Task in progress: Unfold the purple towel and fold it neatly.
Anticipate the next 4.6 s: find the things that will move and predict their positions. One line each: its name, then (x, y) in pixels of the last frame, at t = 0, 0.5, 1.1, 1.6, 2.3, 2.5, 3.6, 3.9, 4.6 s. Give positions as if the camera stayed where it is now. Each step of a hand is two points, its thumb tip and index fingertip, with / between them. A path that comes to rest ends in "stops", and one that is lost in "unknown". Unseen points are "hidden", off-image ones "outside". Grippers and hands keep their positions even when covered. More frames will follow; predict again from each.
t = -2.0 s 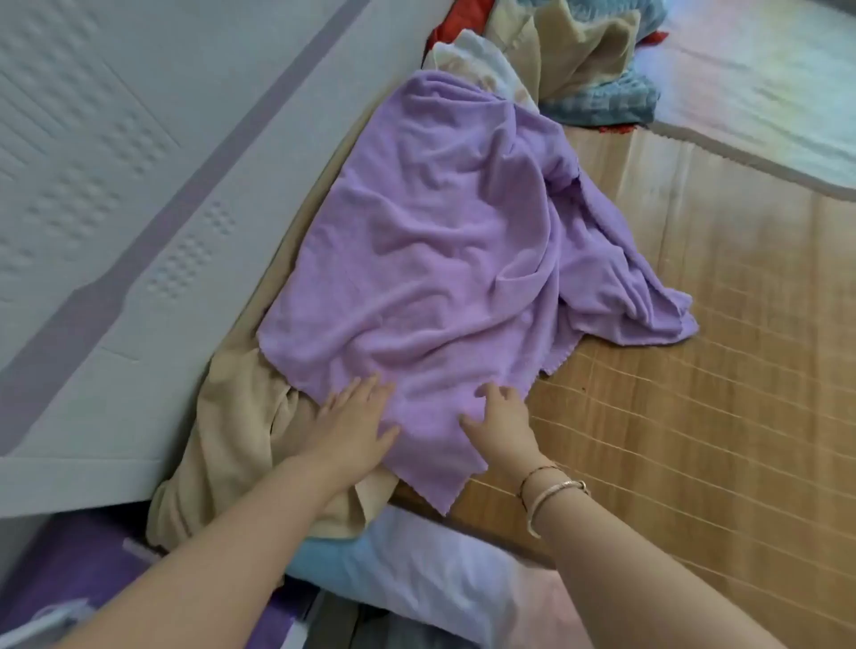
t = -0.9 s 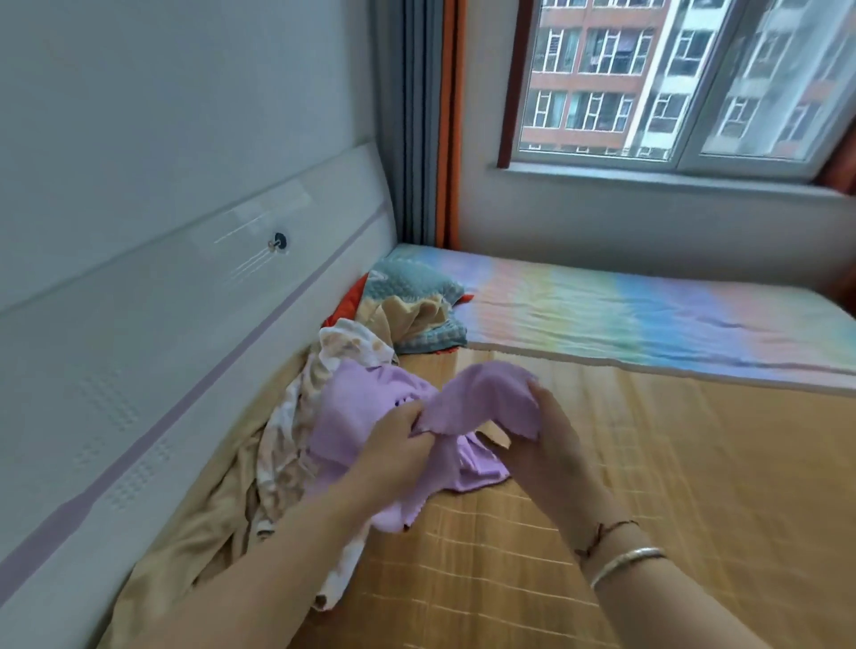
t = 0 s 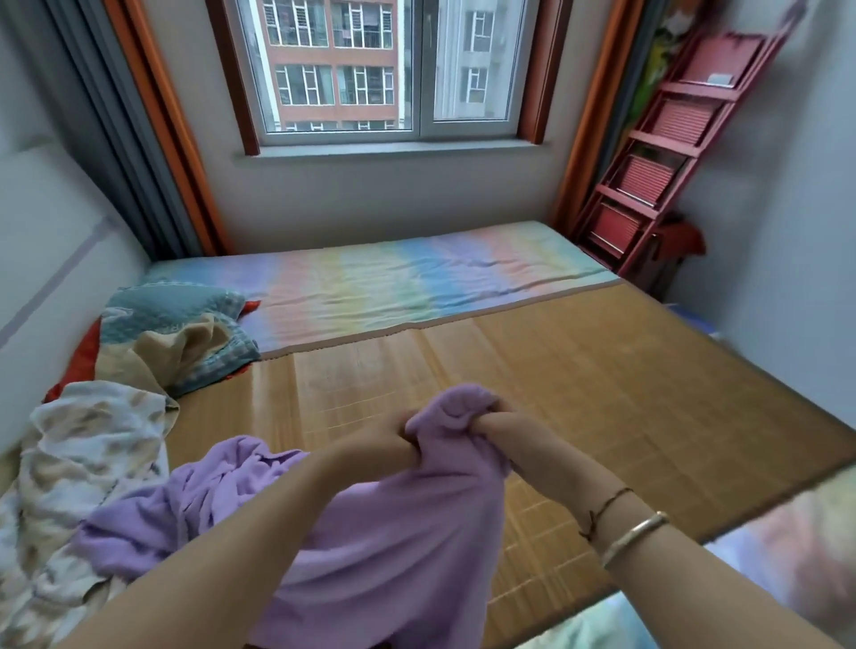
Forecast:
purple towel: (354, 542) (530, 509) (751, 471) (704, 407) (614, 381) (595, 366) (620, 377) (651, 389) (658, 405)
left hand: (426, 450)/(451, 441) (575, 423)/(534, 421) (737, 382)/(727, 378) (650, 345)/(656, 346) (593, 317)/(592, 317) (593, 316)/(582, 292) (686, 434)/(660, 423) (700, 435)/(698, 433) (702, 449)/(681, 444)
right hand: (467, 431)/(444, 429) (675, 402)/(656, 392) outside (776, 346)/(766, 338) (649, 314)/(646, 322) (625, 315)/(633, 304) (711, 386)/(719, 390) (774, 411)/(777, 414) (724, 443)/(712, 428)

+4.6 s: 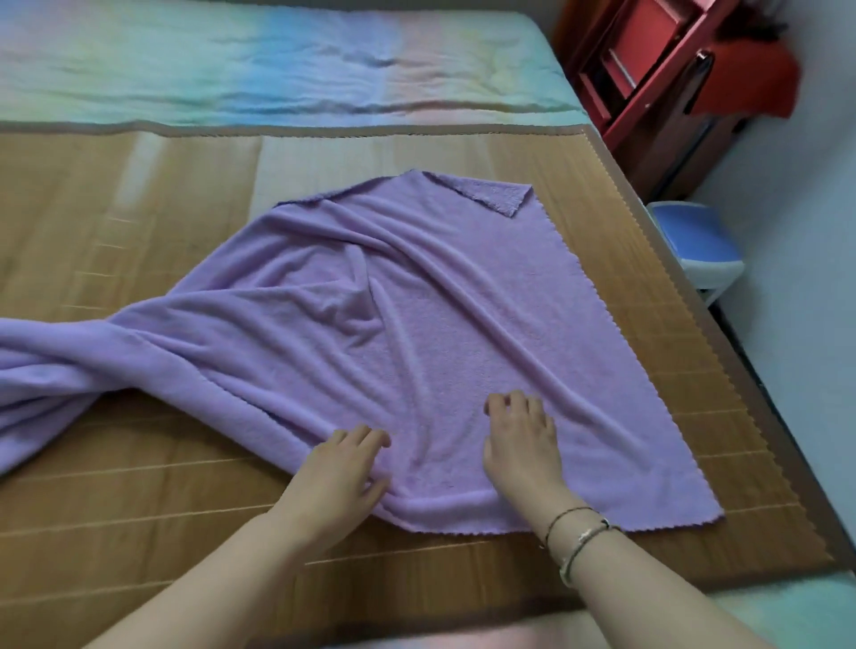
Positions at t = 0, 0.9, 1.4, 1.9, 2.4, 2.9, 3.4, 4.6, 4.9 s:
purple towel: (381, 355) (86, 324) (30, 353) (112, 359) (82, 368) (15, 330) (35, 255) outside outside
left hand: (388, 472)/(391, 441) outside outside outside outside outside outside outside outside
right hand: (501, 456)/(493, 422) (47, 357)/(63, 341) outside (33, 373)/(42, 367) (16, 408)/(39, 397) outside outside/(12, 138) outside outside

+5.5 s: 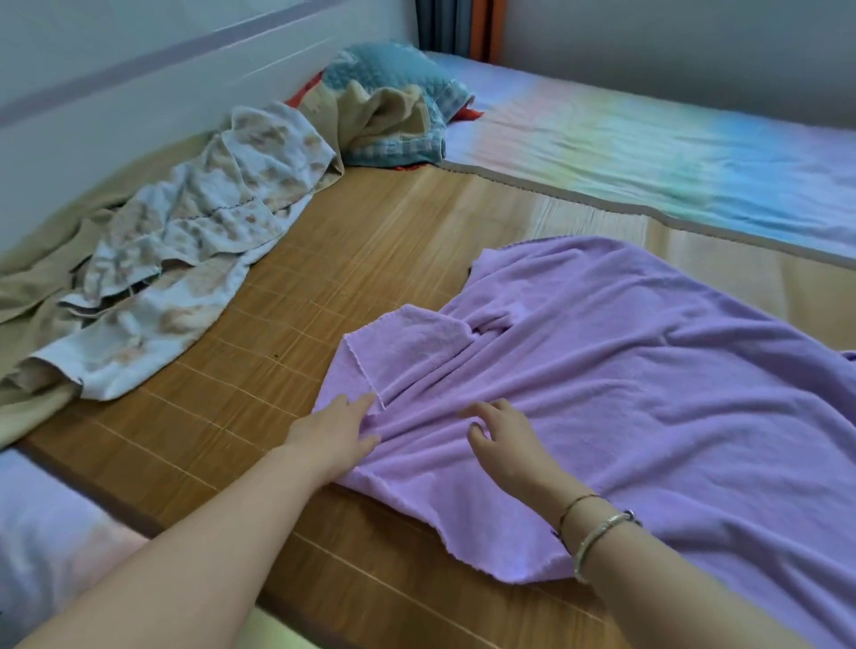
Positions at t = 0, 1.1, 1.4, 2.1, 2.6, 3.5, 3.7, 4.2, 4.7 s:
purple towel: (615, 408) (467, 335) (468, 339) (439, 357) (430, 340) (502, 302) (505, 296) (461, 249) (451, 262)
left hand: (380, 432)/(375, 392) (306, 291)/(316, 276) (311, 346)/(341, 330) (220, 363)/(219, 355) (238, 323)/(236, 332) (440, 255)/(444, 258) (465, 264)/(462, 260) (420, 193)/(410, 183) (413, 189)/(411, 177)
right hand: (475, 426)/(456, 414) (363, 330)/(380, 325) (322, 357)/(353, 356) (285, 398)/(287, 393) (327, 337)/(321, 345) (475, 234)/(494, 234) (471, 252)/(493, 257) (468, 165)/(465, 170) (446, 192)/(447, 174)

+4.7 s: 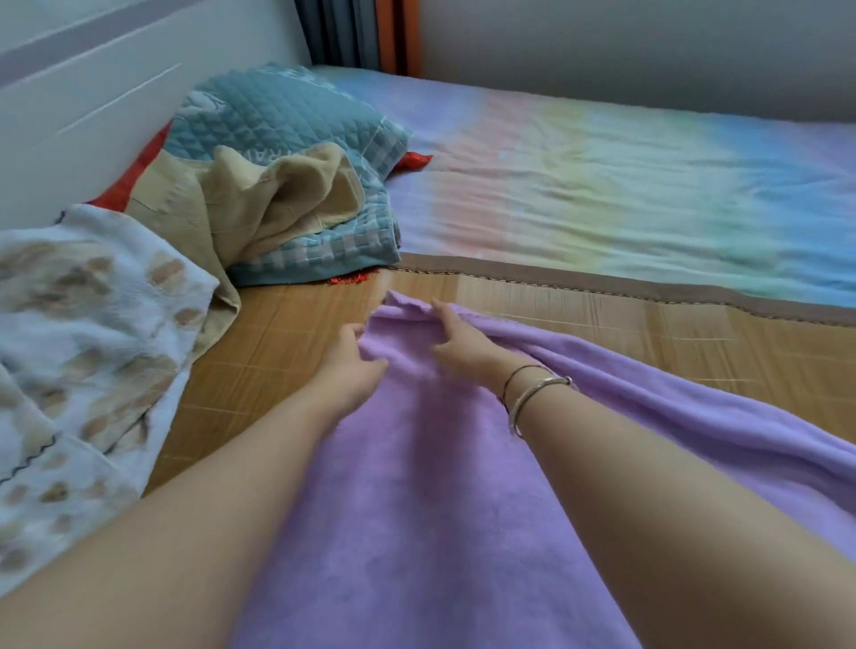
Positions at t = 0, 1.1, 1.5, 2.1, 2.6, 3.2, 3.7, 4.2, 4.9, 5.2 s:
purple towel: (481, 482) outside outside outside (685, 528) (685, 528) (685, 528) (685, 528) outside outside
left hand: (383, 356)/(370, 324) (803, 460)/(784, 446) (839, 423)/(827, 364) outside/(837, 406) unknown
right hand: (438, 343)/(429, 301) outside outside outside unknown

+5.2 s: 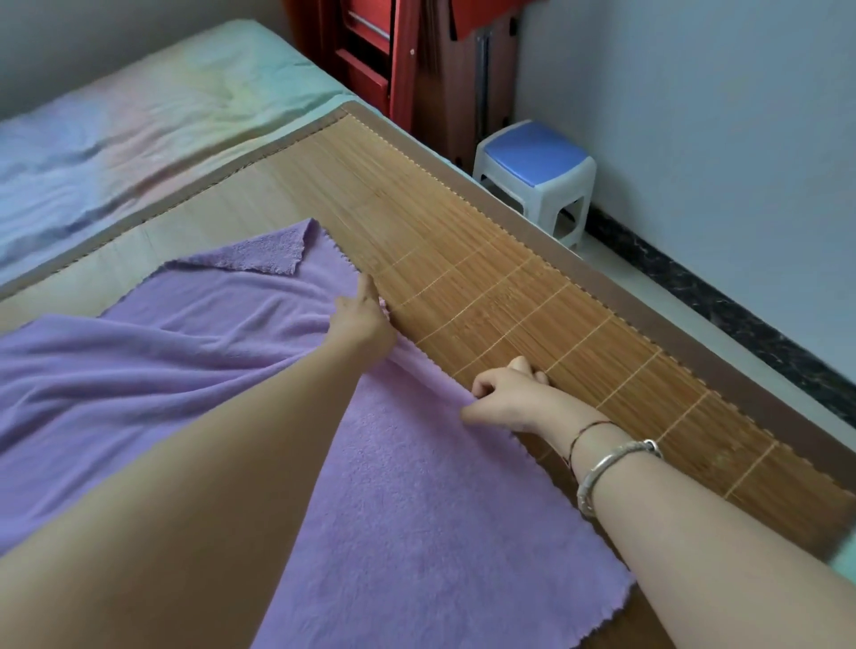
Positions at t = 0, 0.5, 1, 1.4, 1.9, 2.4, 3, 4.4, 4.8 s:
purple towel: (341, 468) outside hidden hidden hidden hidden outside hidden outside
left hand: (378, 314)/(373, 296) (79, 332)/(145, 330) unknown
right hand: (466, 405)/(477, 411) (268, 441)/(275, 459) unknown

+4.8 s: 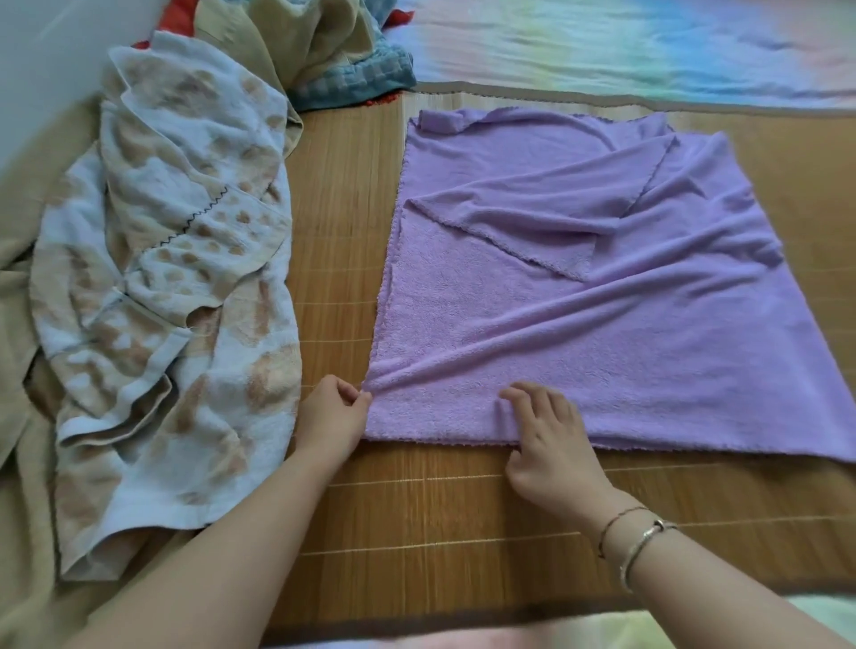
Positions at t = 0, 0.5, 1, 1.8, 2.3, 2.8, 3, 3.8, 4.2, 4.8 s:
purple towel: (588, 281) (588, 319) (590, 343) (612, 289) (516, 215) (485, 187) (482, 162) (480, 197) (501, 203) (553, 229)
left hand: (368, 386)/(354, 392) (366, 484)/(344, 484) (418, 378)/(414, 361) (480, 262)/(493, 255) (412, 167)/(421, 153) (402, 107)/(400, 109) (403, 73)/(408, 77) (362, 106)/(367, 97) (429, 140)/(421, 102) (533, 165)/(504, 138)
right hand: (524, 460)/(504, 405) (555, 477)/(546, 479) (577, 376)/(570, 385) (577, 253)/(540, 231) (461, 153)/(462, 158) (413, 116)/(409, 118) (399, 65)/(405, 86) (446, 106)/(447, 113) (477, 129)/(474, 124) (682, 158)/(695, 150)

